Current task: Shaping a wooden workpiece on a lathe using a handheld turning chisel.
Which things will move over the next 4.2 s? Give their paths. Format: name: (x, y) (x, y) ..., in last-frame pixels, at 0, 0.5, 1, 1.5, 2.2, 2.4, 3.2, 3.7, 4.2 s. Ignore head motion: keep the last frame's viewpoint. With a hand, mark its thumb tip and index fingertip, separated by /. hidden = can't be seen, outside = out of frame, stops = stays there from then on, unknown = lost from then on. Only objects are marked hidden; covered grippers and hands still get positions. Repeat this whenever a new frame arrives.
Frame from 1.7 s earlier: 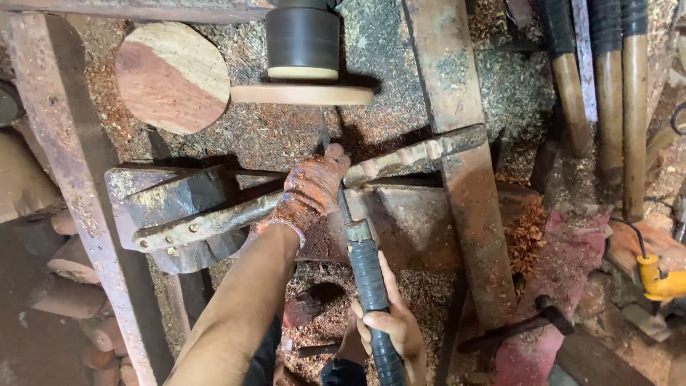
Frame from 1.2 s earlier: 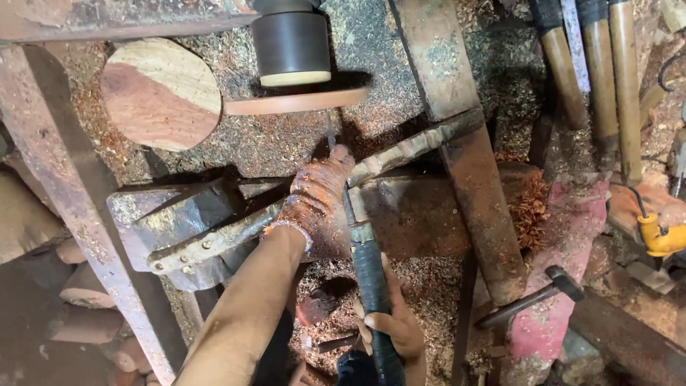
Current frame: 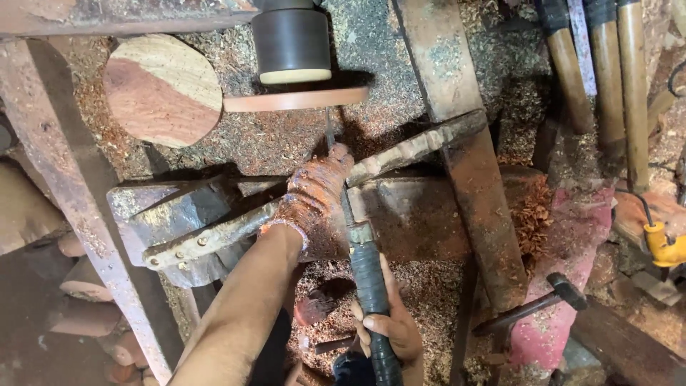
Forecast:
long turning chisel with black-wrapped handle: (364, 249) (371, 248) (378, 244) (380, 242) (383, 238) stops
left hand: (327, 150)/(306, 160) (326, 154)/(323, 155) (339, 173)/(340, 168) (334, 175)/(335, 170) (332, 162)/(334, 161) (334, 153)/(321, 159) (323, 147)/(323, 147) (336, 143)/(325, 147) (336, 170)/(339, 163)
right hand: (368, 324)/(379, 255) (385, 325)/(387, 253) (398, 319)/(396, 249) (408, 313)/(399, 247) (411, 311)/(404, 242) (412, 308)/(402, 240) (408, 310)/(400, 244) (410, 309)/(403, 242) (413, 306)/(401, 238)

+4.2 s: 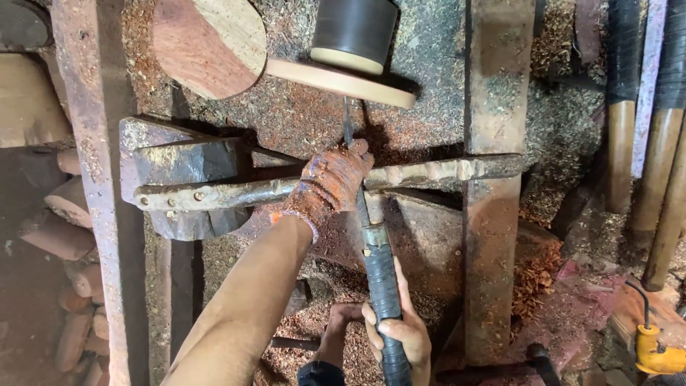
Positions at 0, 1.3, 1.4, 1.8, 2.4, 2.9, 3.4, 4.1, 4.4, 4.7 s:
long turning chisel with black-wrapped handle: (377, 248) (378, 246) (379, 245) (380, 245) (378, 242) (379, 243) (377, 246) (365, 244) stops
left hand: (352, 168)/(357, 163) (350, 168)/(355, 162) (348, 172)/(356, 165) (353, 165)/(357, 163) (349, 165)/(354, 161) (350, 171)/(358, 163) (358, 146)/(352, 145) (368, 137)/(352, 141) (354, 171)/(379, 160) (355, 173)/(379, 161)
right hand: (384, 326)/(393, 256) (387, 323)/(396, 254) (388, 322)/(396, 254) (389, 325)/(397, 254) (387, 322)/(396, 249) (385, 323)/(395, 251) (377, 325)/(392, 257) (343, 321)/(378, 260) (333, 316)/(374, 263) (337, 316)/(374, 262)

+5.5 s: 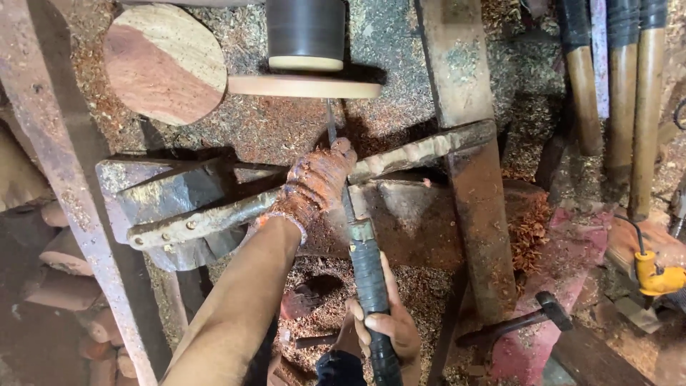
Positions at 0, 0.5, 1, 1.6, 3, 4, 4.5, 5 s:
long turning chisel with black-wrapped handle: (363, 244) (369, 241) (372, 237) (371, 235) (370, 235) (365, 240) (369, 237) (372, 231)
left hand: (336, 140)/(326, 138) (334, 139)/(319, 143) (332, 162)/(333, 156) (329, 155)/(329, 152) (339, 161)/(343, 155) (341, 164)/(349, 158) (330, 133)/(321, 140) (330, 156)/(332, 150)
right hand: (369, 323)/(378, 253) (387, 315)/(386, 247) (395, 312)/(391, 242) (395, 311)/(391, 240) (383, 308)/(386, 242) (372, 316)/(383, 250) (385, 314)/(384, 244) (394, 304)/(387, 238)

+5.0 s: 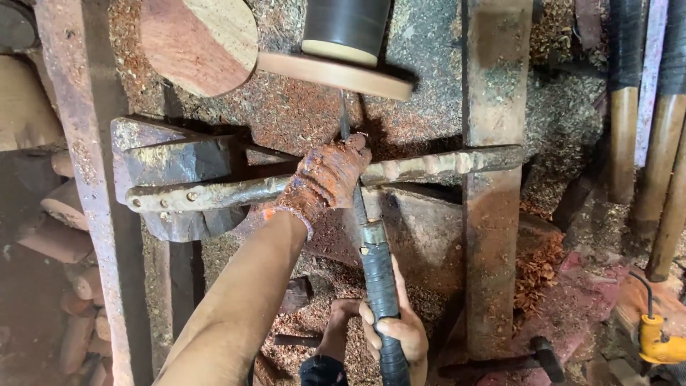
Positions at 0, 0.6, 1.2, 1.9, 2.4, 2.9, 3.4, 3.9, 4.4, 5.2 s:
long turning chisel with black-wrapped handle: (375, 244) (393, 250) (356, 250) (349, 247) (351, 246) (352, 247) (348, 246) (347, 246) (345, 245) (352, 250)
left hand: (348, 161)/(351, 156) (346, 172)/(365, 148) (347, 159)/(355, 152) (336, 136)/(336, 134) (342, 156)/(346, 148) (343, 160)/(349, 152) (344, 157)/(350, 151) (345, 147)/(347, 148) (352, 155)/(359, 151) (343, 142)/(337, 144)
right hand: (384, 323)/(389, 255) (427, 313)/(409, 284) (355, 346)/(371, 273) (346, 344)/(364, 275) (350, 340)/(368, 275) (350, 339)/(367, 272) (345, 338)/(360, 274) (338, 340)/(360, 274) (331, 339)/(357, 273) (353, 346)/(367, 279)

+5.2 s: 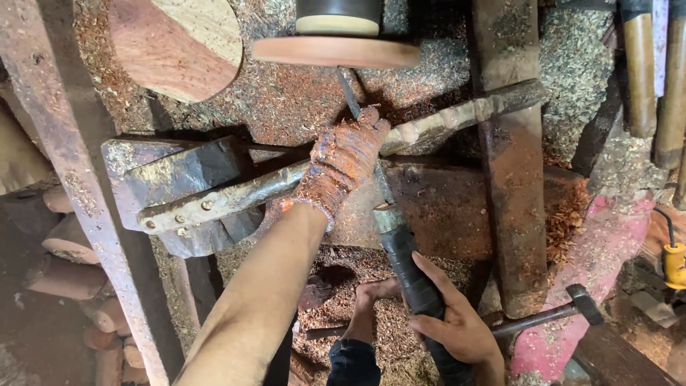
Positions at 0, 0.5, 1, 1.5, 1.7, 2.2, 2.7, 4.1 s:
long turning chisel with black-wrapped handle: (393, 231) (386, 229) (378, 230) (393, 233) (397, 223) (403, 225) (397, 221) (394, 224)
left hand: (363, 120)/(357, 124) (371, 134)/(374, 129) (371, 135)/(384, 122) (388, 154)/(410, 123) (383, 127)/(371, 127) (374, 146)/(378, 139) (384, 102)/(346, 116) (398, 140)/(407, 134)
right hand: (412, 327)/(412, 258) (395, 325)/(402, 257) (379, 327)/(392, 259) (391, 336)/(405, 260) (411, 315)/(409, 242) (422, 322)/(418, 250) (411, 317)/(410, 249) (387, 318)/(400, 247)

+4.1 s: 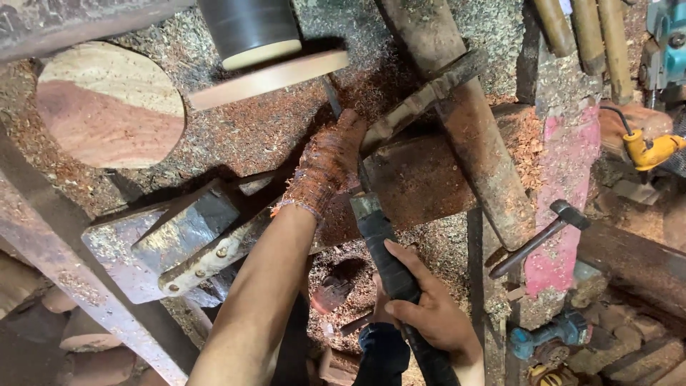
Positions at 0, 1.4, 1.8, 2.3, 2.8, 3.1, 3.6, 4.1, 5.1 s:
long turning chisel with black-wrapped handle: (374, 223) (384, 218) (386, 217) (382, 221) (377, 223) (373, 226) (369, 223) (416, 227) (439, 199)
left hand: (353, 143)/(360, 133) (325, 125)/(311, 139) (336, 141)/(333, 143) (341, 145)/(345, 130) (347, 144)/(354, 135) (348, 145)/(355, 139) (346, 109)/(340, 111) (353, 102)/(388, 92) (376, 96)/(360, 111)
right hand: (393, 314)/(385, 244) (434, 300)/(412, 238) (429, 302)/(411, 239) (418, 306)/(406, 242) (404, 313)/(394, 248) (394, 316)/(389, 252) (380, 313)/(383, 246) (427, 320)/(430, 249) (481, 280)/(452, 217)

